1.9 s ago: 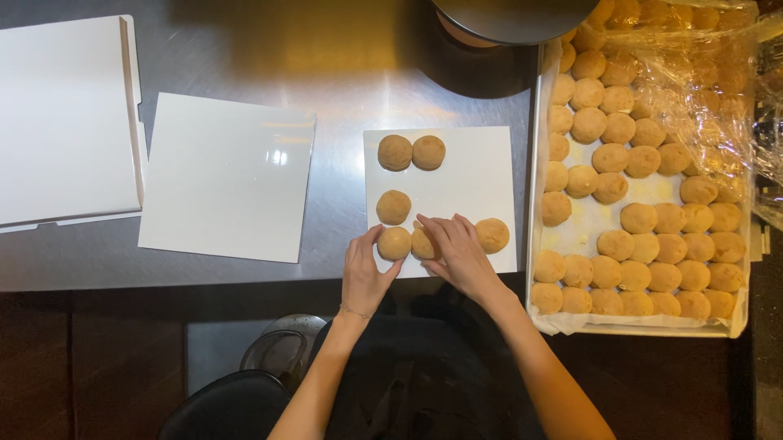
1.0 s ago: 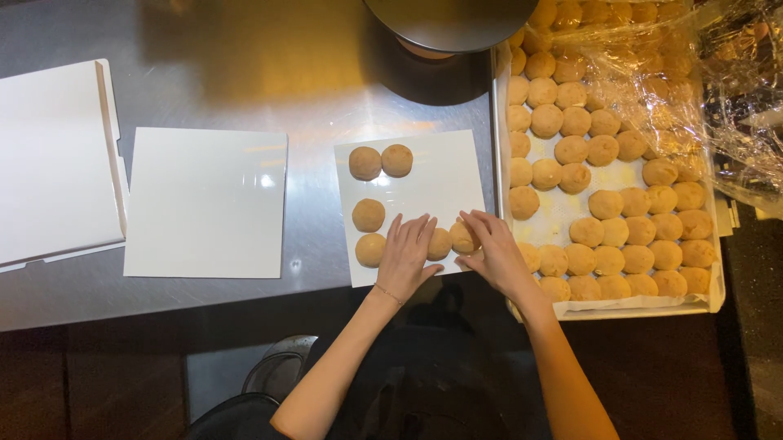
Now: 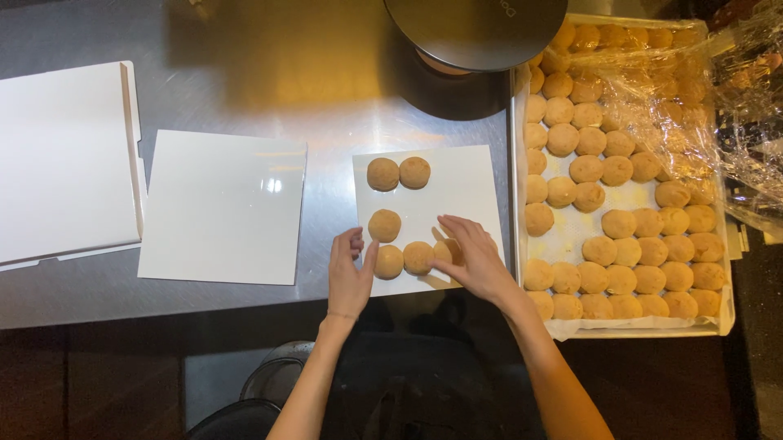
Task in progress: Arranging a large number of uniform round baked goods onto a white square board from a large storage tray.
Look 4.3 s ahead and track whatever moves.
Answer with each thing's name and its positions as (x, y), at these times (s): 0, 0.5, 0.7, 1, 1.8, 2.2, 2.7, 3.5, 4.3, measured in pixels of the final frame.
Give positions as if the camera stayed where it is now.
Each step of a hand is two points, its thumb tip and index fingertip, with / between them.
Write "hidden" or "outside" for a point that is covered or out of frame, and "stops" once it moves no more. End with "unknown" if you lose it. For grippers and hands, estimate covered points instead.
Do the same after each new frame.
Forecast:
round golden bun: (415, 172) (415, 172) (415, 172) (416, 167) (431, 170) (431, 170) (431, 170) (420, 166) hidden
round golden bun: (618, 224) (618, 224) (618, 224) (618, 224) (618, 224) (621, 228) (610, 233) (456, 168) (462, 164)
left hand: (380, 247)/(361, 228) (373, 230)/(373, 228) (374, 214)/(369, 209) (394, 187)/(383, 151) (478, 213)/(468, 189) (610, 244)/(607, 221) (472, 247)/(461, 230) (421, 187)/(421, 150) (453, 185)/(454, 144)
right hand: (432, 258)/(439, 218) (404, 227)/(395, 212) (415, 211)/(413, 198) (409, 187)/(418, 149) (648, 268)/(660, 254) (618, 238)/(644, 215) (608, 241)/(630, 225) (444, 176)/(462, 154) (456, 187)/(478, 148)

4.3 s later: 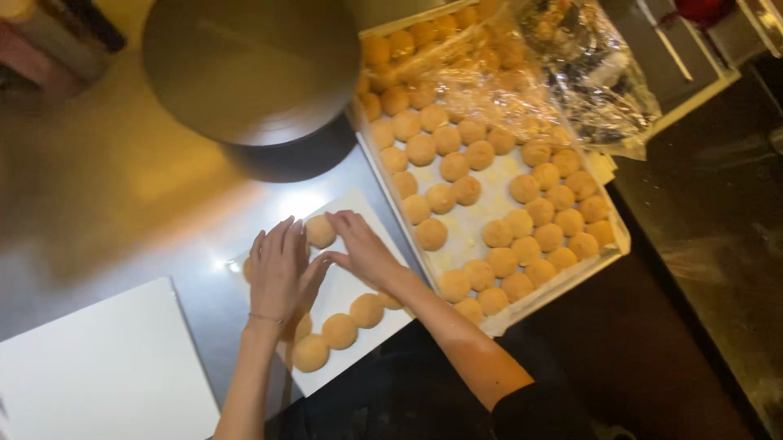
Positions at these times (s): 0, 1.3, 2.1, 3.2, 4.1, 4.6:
round golden bun: (321, 231) (317, 229) (317, 229) (302, 233) stops
round golden bun: (447, 139) (447, 139) (453, 127) (330, 212) stops
round golden bun: (454, 166) (454, 166) (454, 166) (454, 166) (438, 163) (440, 158)
clear plastic wrap: (532, 79) (519, 34) (496, 31) stops
left hand: (323, 258)/(299, 223) (418, 253)/(404, 241) (359, 317)/(341, 311) (320, 243)/(293, 214) (339, 201)/(318, 177) (403, 160)/(384, 141)
right hand: (328, 256)/(326, 211) (538, 47)/(542, 30) (449, 141)/(455, 110) (323, 226)/(323, 199) (428, 171)/(443, 141) (439, 172)/(445, 139)

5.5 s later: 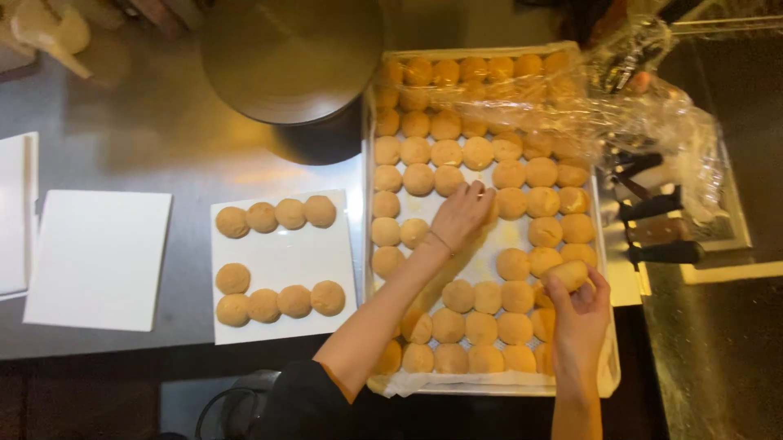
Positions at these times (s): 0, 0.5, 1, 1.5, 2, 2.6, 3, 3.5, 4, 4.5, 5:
round golden bun: (565, 276) (338, 248) (250, 239) (267, 249) (263, 247) (272, 244) (272, 244) (272, 244) (272, 244) (271, 250) (277, 249)
round golden bun: (482, 203) (228, 250) (220, 241) (234, 252) (248, 249) stops
round golden bun: (544, 262) (544, 262) (544, 262) (544, 262) (544, 262) (544, 262) (558, 260) (572, 267) (388, 255) (303, 247) (316, 244)
left hand: (475, 213)/(484, 198) (235, 261)/(220, 231) (219, 257)/(214, 228) (228, 266)/(215, 241) (215, 221)/(216, 208) (189, 243)/(186, 223) (249, 271)/(231, 248) (223, 302)/(196, 285) (249, 279)/(228, 243) (264, 264)/(249, 218) (292, 280)/(295, 247)
right hand: (552, 282)/(577, 264) (322, 261)/(338, 235) (233, 243)/(250, 228) (248, 261)/(273, 233) (254, 266)/(273, 234) (439, 277)/(451, 265) (552, 278)/(573, 252) (559, 280)/(581, 248) (371, 270)/(390, 236) (293, 266)/(309, 234) (321, 265)/(333, 243)

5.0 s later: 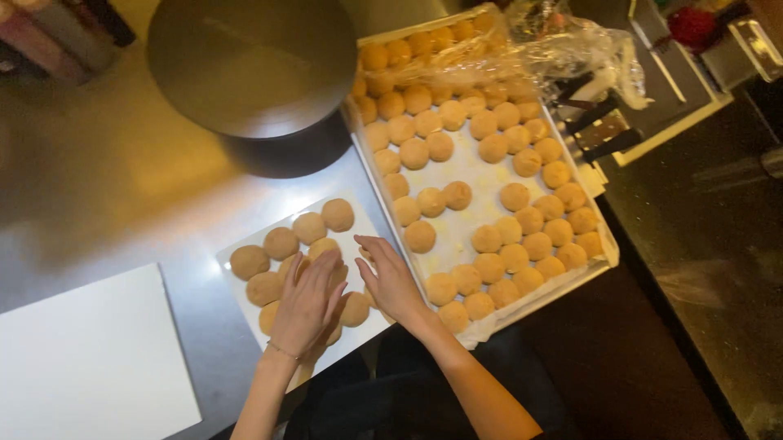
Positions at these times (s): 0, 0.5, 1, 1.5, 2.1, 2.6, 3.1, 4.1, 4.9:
round golden bun: (527, 163) (530, 161) (527, 161) (397, 236) (365, 240) (366, 232) stops
round golden bun: (483, 125) (483, 125) (483, 125) (483, 125) (483, 125) (483, 125) (487, 121) (389, 248) (384, 256)
left hand: (342, 286)/(334, 254) (364, 274)/(348, 249) (337, 309)/(312, 295) (283, 318)/(253, 304) (270, 328)/(255, 314) (264, 324)/(238, 316) (305, 353)/(277, 354) (355, 308)/(333, 289) (371, 259)/(368, 253)
right hand: (362, 261)/(363, 238) (530, 174)/(541, 146) (524, 170)/(535, 140) (397, 251)/(396, 217) (376, 243)/(376, 227) (489, 144)/(493, 133) (483, 134)/(492, 100) (379, 249)/(390, 233) (401, 247)/(396, 242)

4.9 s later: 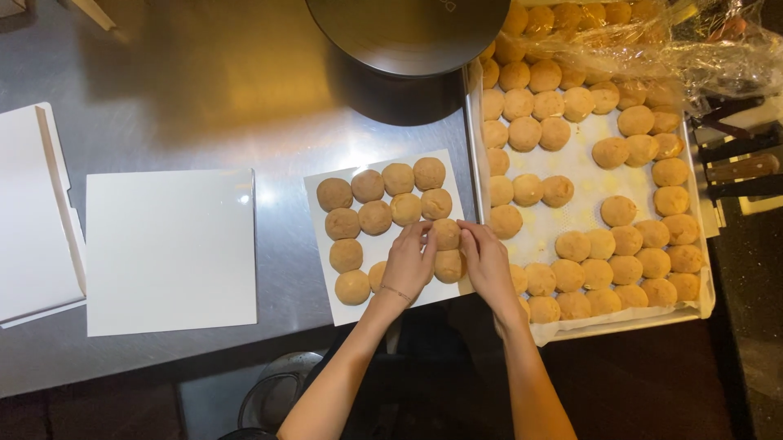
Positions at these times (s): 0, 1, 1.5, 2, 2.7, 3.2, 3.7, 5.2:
round golden bun: hidden (417, 274) hidden hidden (419, 273) (411, 276) (411, 277) (382, 256)
left hand: (432, 232)/(429, 225) (420, 286)/(417, 254) (440, 248)/(426, 227) (435, 248)/(425, 224) (421, 295)/(414, 257) (385, 305)/(377, 263) (386, 300)/(380, 267) (341, 279)/(328, 258)
right hand: (465, 231)/(461, 224) (440, 284)/(460, 244) (452, 238)/(454, 219) (451, 229)/(461, 207) (454, 285)/(472, 263) (411, 301)/(417, 262) (411, 297)/(406, 262) (376, 274)/(387, 245)

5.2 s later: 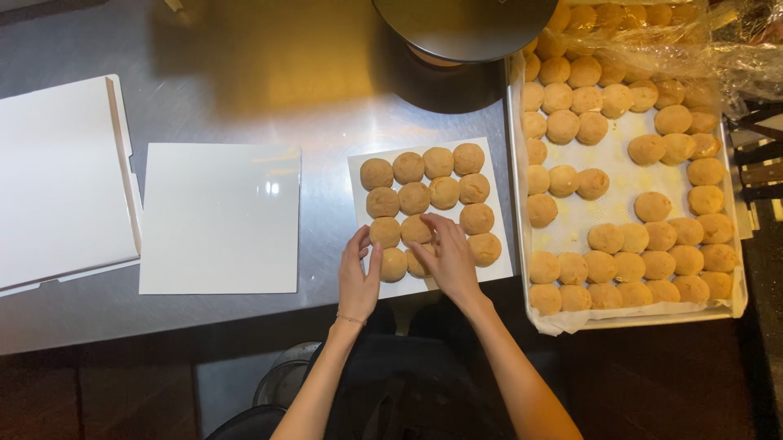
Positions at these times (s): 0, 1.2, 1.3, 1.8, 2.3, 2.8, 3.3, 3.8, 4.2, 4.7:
round golden bun: (642, 95) (642, 95) (642, 95) (642, 95) (642, 95) (642, 95) (645, 96) (661, 82) (477, 211) (453, 217)
left hand: (379, 246)/(366, 227) (473, 211)/(460, 187) (479, 217)/(464, 193) (418, 250)/(396, 233) (388, 254)/(363, 241) (399, 237)/(377, 225) (406, 248)/(383, 238) (394, 261)/(370, 246) (420, 227)/(410, 212) (457, 240)/(449, 202)
right hand: (413, 243)/(425, 216) (640, 182)/(655, 172) (625, 164)/(648, 151) (585, 108)/(602, 87) (556, 96)/(569, 79) (704, 84)/(702, 61) (636, 114)/(663, 75) (649, 101)/(679, 75) (477, 225)/(486, 187) (479, 218)/(498, 193)

